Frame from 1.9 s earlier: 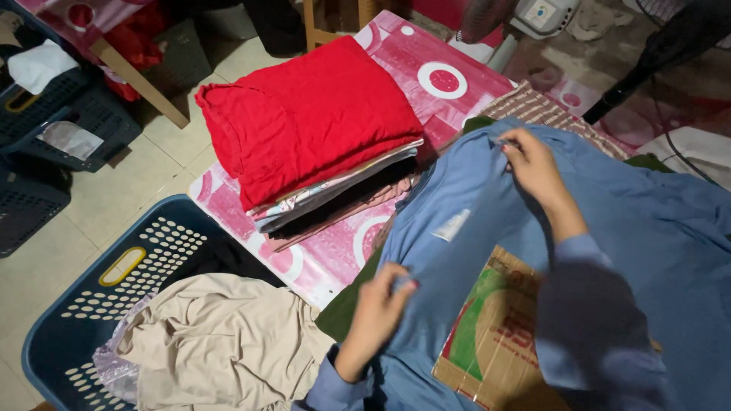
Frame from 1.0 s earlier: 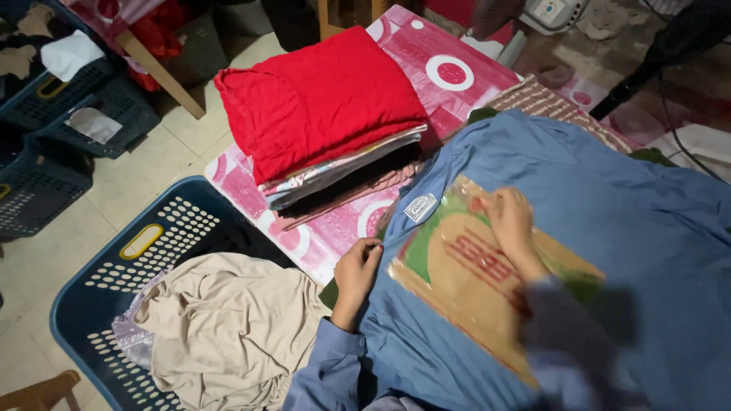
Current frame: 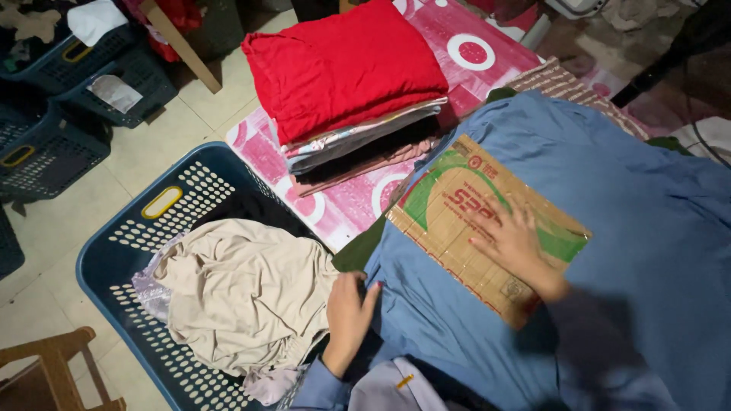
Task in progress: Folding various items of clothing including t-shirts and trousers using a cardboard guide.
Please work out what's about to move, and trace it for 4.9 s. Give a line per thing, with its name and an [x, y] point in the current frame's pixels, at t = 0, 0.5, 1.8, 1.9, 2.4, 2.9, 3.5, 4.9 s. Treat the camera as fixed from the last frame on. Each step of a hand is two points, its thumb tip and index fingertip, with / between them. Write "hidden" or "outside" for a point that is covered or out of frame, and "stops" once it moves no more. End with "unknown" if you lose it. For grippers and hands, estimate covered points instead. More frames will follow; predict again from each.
blue t-shirt: [537, 285] [549, 304] [541, 282] [544, 291] [563, 301] [567, 286] [563, 287] [558, 252]
left hand: [374, 281]/[361, 277] [363, 300]/[357, 300] [462, 221]/[456, 190] [460, 220]/[453, 189] [454, 223]/[448, 192] [452, 223]/[447, 192] [453, 223]/[448, 192] [467, 224]/[469, 196]
right hand: [471, 239]/[469, 209] [466, 244]/[465, 216] [485, 233]/[485, 200] [493, 240]/[493, 208] outside [724, 392]/[721, 377] outside [559, 145]/[576, 137]

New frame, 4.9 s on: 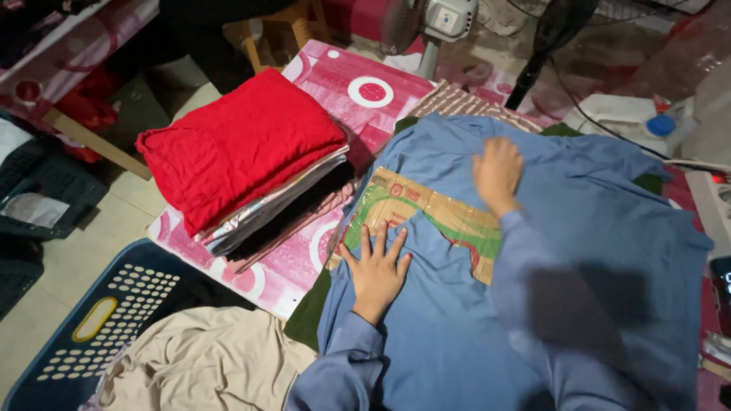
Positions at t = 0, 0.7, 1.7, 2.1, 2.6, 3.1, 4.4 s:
blue t-shirt: [503, 257] [488, 250] [503, 255] [503, 244] [492, 235] [487, 239] [508, 268]
left hand: [409, 256]/[404, 229] [411, 254]/[406, 228] [407, 260]/[400, 237] [406, 261]/[399, 233] [407, 256]/[401, 224] [401, 245]/[401, 218] [441, 259]/[444, 249]
right hand: [471, 158]/[483, 147] [428, 176]/[433, 172] [428, 276]/[416, 257] [407, 168]/[417, 164] [385, 152]/[391, 153] [381, 154]/[385, 150] [686, 316]/[683, 293]

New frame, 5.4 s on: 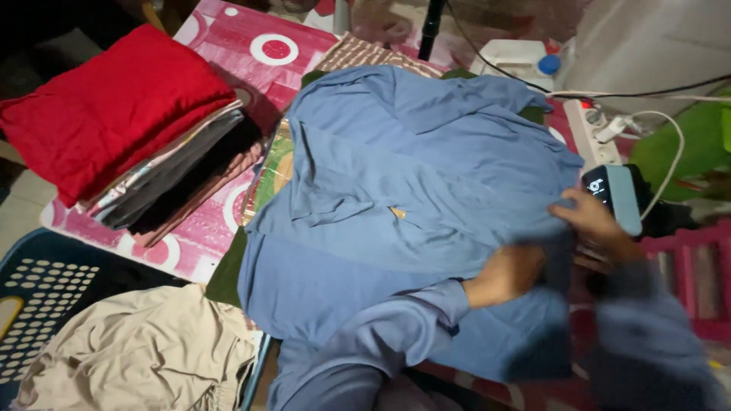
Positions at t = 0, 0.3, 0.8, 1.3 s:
blue t-shirt: [423, 211] [388, 186] [347, 196] [347, 196]
left hand: [539, 269]/[542, 262] [420, 210]/[425, 201] [283, 228]/[266, 218] [304, 187]/[289, 166]
right hand: [548, 208]/[557, 196] [482, 120]/[483, 107] [356, 142]/[356, 129] [437, 205]/[431, 199]

